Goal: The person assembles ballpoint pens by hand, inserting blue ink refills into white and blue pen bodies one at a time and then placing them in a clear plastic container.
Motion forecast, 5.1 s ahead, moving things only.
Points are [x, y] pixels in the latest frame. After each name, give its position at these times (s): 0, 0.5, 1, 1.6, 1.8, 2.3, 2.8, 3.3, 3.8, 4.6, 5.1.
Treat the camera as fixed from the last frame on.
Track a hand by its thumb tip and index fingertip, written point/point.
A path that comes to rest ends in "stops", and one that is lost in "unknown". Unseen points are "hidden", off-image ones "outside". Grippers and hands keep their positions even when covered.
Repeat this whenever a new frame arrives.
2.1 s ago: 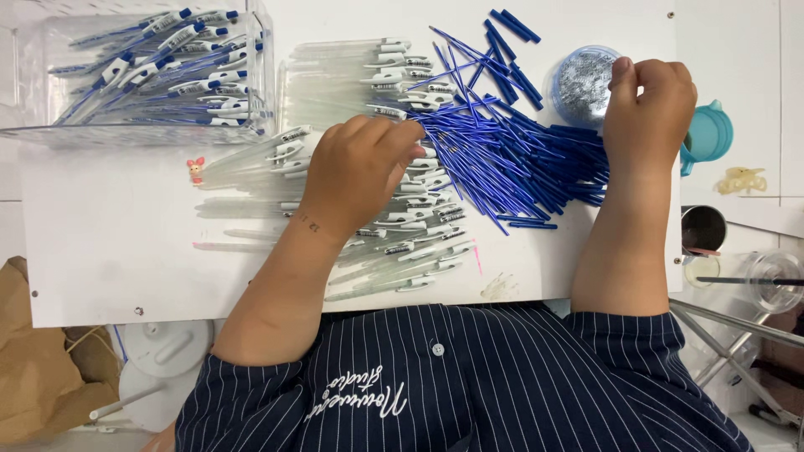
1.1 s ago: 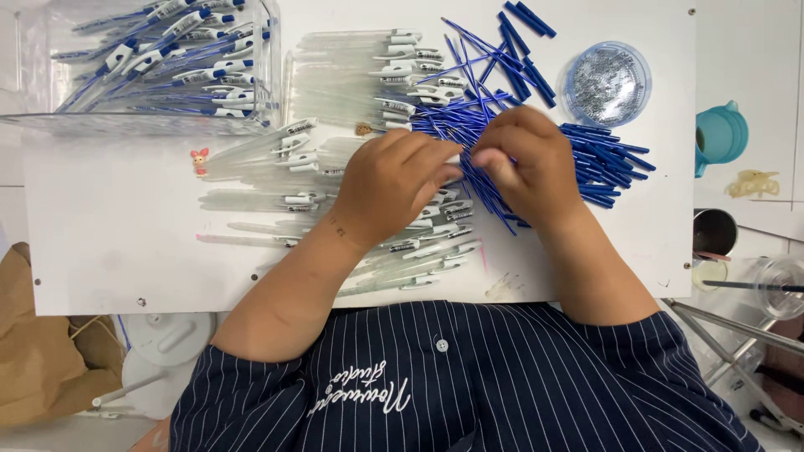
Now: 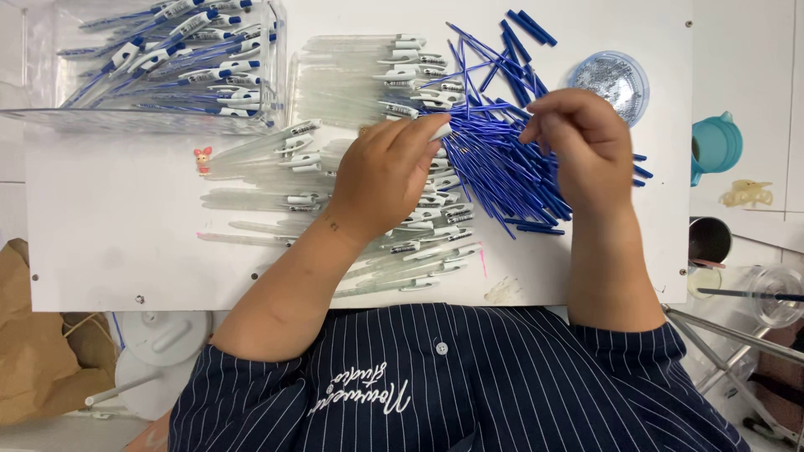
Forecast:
clear pen barrel with white clip: [440, 132] [461, 156] [464, 161] [420, 132] [443, 140] [437, 133] [454, 135] [459, 144] [453, 148] stops
thin blue ink refill: [518, 117] [556, 136] [561, 135] hidden hidden hidden hidden hidden hidden hidden hidden
dark blue pen plunger: [536, 83] [536, 83] [536, 83] [536, 83] [542, 85] [549, 83] [496, 131] [498, 137] [487, 144] stops
left hand: [433, 144]/[448, 118] [451, 161]/[472, 142] [452, 165]/[474, 147] [416, 143]/[428, 121] [437, 145]/[447, 128] [435, 148]/[431, 130] [437, 147]/[447, 124] [442, 153]/[452, 130] [436, 159]/[451, 111] [442, 165]/[452, 108] [441, 163]/[451, 109]
right hand: [548, 114]/[537, 102] [532, 146]/[509, 145] [533, 144]/[510, 146] [547, 100]/[543, 84] [557, 94]/[551, 91] [559, 103]/[563, 96] [514, 132]/[512, 121] [511, 130]/[509, 126] [498, 135]/[496, 143] [485, 148]/[483, 144] [489, 143]/[488, 140]

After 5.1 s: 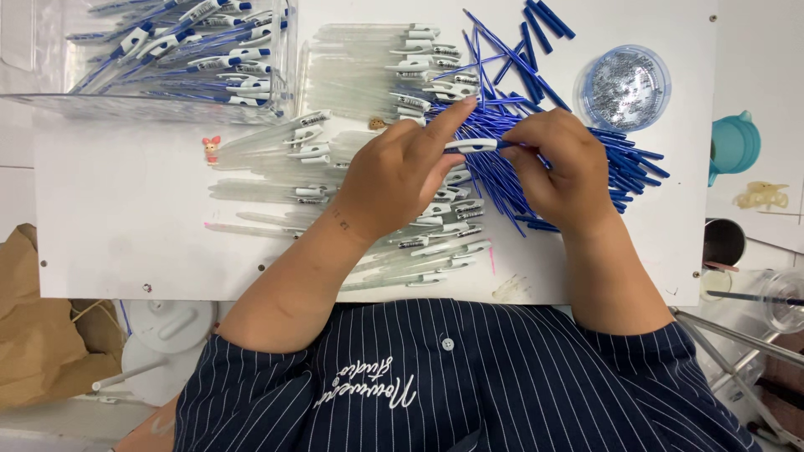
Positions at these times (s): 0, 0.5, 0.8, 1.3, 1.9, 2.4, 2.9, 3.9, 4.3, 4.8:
clear pen barrel with white clip: hidden hidden hidden hidden [411, 120] [449, 120] [460, 131] [449, 108] stops
thin blue ink refill: hidden hidden hidden hidden hidden hidden hidden [487, 88] [536, 69] [542, 99]
left hand: [454, 158]/[467, 103] [461, 163]/[473, 129] [334, 76]/[362, 44] [374, 102]/[402, 73] [397, 113]/[403, 107] [431, 124]/[434, 122] [438, 131]/[441, 132] [436, 117]/[436, 108] [429, 113]/[429, 103] [432, 113]/[430, 103]
right hand: [504, 139]/[503, 136] [510, 140]/[497, 169] [551, 99]/[541, 82] [649, 77]/[655, 64] [635, 83]/[632, 83] [582, 92]/[577, 99] [508, 130]/[507, 136] [485, 103]/[495, 104] [578, 84]/[575, 88] [613, 100]/[612, 103]

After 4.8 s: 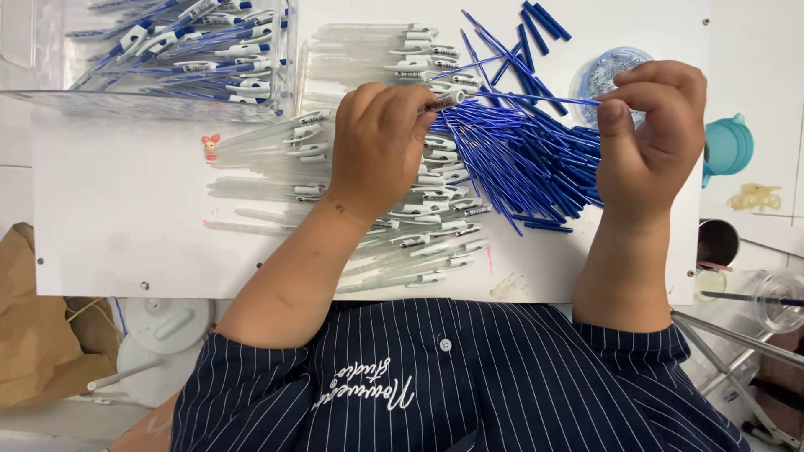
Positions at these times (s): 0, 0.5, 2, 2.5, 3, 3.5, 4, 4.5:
clear pen barrel with white clip: [445, 102] [449, 107] [462, 120] [471, 140] [464, 133] [471, 143] [466, 134] hidden
thin blue ink refill: [540, 98] [517, 112] hidden hidden hidden hidden hidden hidden
dark blue pen plunger: [549, 97] [549, 97] [502, 121] [495, 140] [494, 136] [494, 136] [495, 135] hidden
left hand: [431, 112]/[429, 101] [429, 113]/[432, 111] [448, 127]/[453, 113] [458, 144]/[470, 123] [452, 140]/[465, 110] [457, 144]/[467, 125] [455, 143]/[463, 112] [264, 41]/outside
right hand: [610, 99]/[608, 103] [566, 103]/[560, 112] [529, 116]/[528, 121] [490, 138]/[491, 137] [503, 129]/[501, 128] [507, 130]/[499, 160] [510, 123]/[486, 135] [589, 76]/[590, 65]

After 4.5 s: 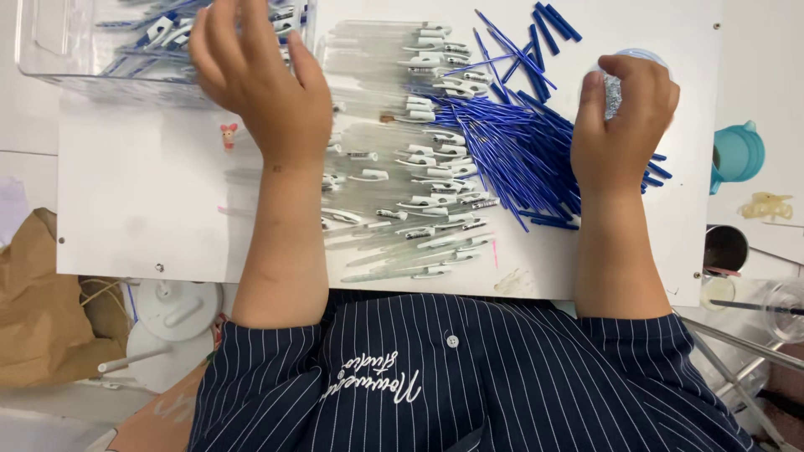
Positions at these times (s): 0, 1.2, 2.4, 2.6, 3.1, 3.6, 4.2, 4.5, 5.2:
clear pen barrel with white clip: hidden [459, 110] [466, 109] [456, 101] [464, 110] [469, 115] [474, 124] [479, 129] [475, 119]
thin blue ink refill: hidden hidden hidden hidden hidden hidden [599, 120] [568, 127] hidden
left hand: [286, 36]/outside [436, 119]/[453, 104] [442, 119]/[457, 103] [443, 112]/[448, 98] [444, 122]/[454, 109] [450, 126]/[461, 112] [456, 127]/[474, 107] [460, 129]/[481, 111] [456, 129]/[467, 113]
right hand: [599, 76]/[600, 66] [633, 71]/[630, 75] [487, 138]/[505, 113] [493, 139]/[499, 136] [495, 143]/[500, 138] [539, 112]/[536, 101] [571, 119]/[539, 107] [539, 127]/[512, 115] [547, 90]/[545, 90]

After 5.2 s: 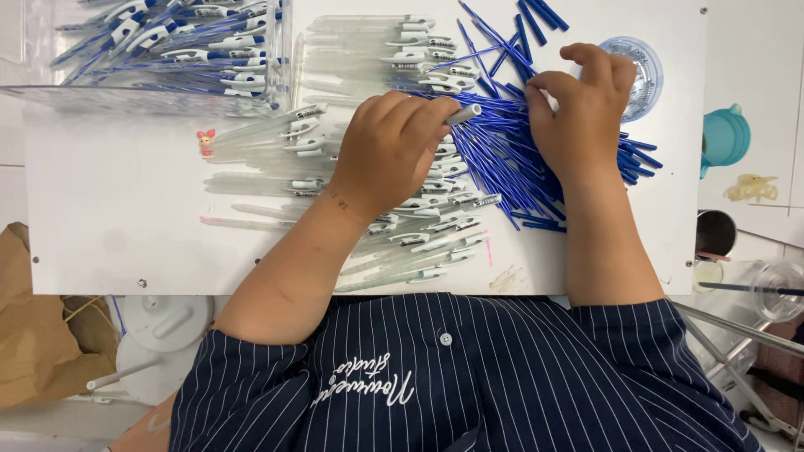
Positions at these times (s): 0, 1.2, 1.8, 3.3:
clear pen barrel with white clip: [461, 116] [466, 124] [465, 132] [464, 131]
dark blue pen plunger: [518, 93] [496, 125] [489, 133] [490, 132]
left hand: [443, 126]/[453, 109] [443, 127]/[457, 120] [444, 135]/[457, 122] [448, 141]/[460, 114]
right hand: [533, 81]/[532, 81] [515, 116]/[513, 115] [490, 130]/[489, 125] [494, 131]/[492, 126]

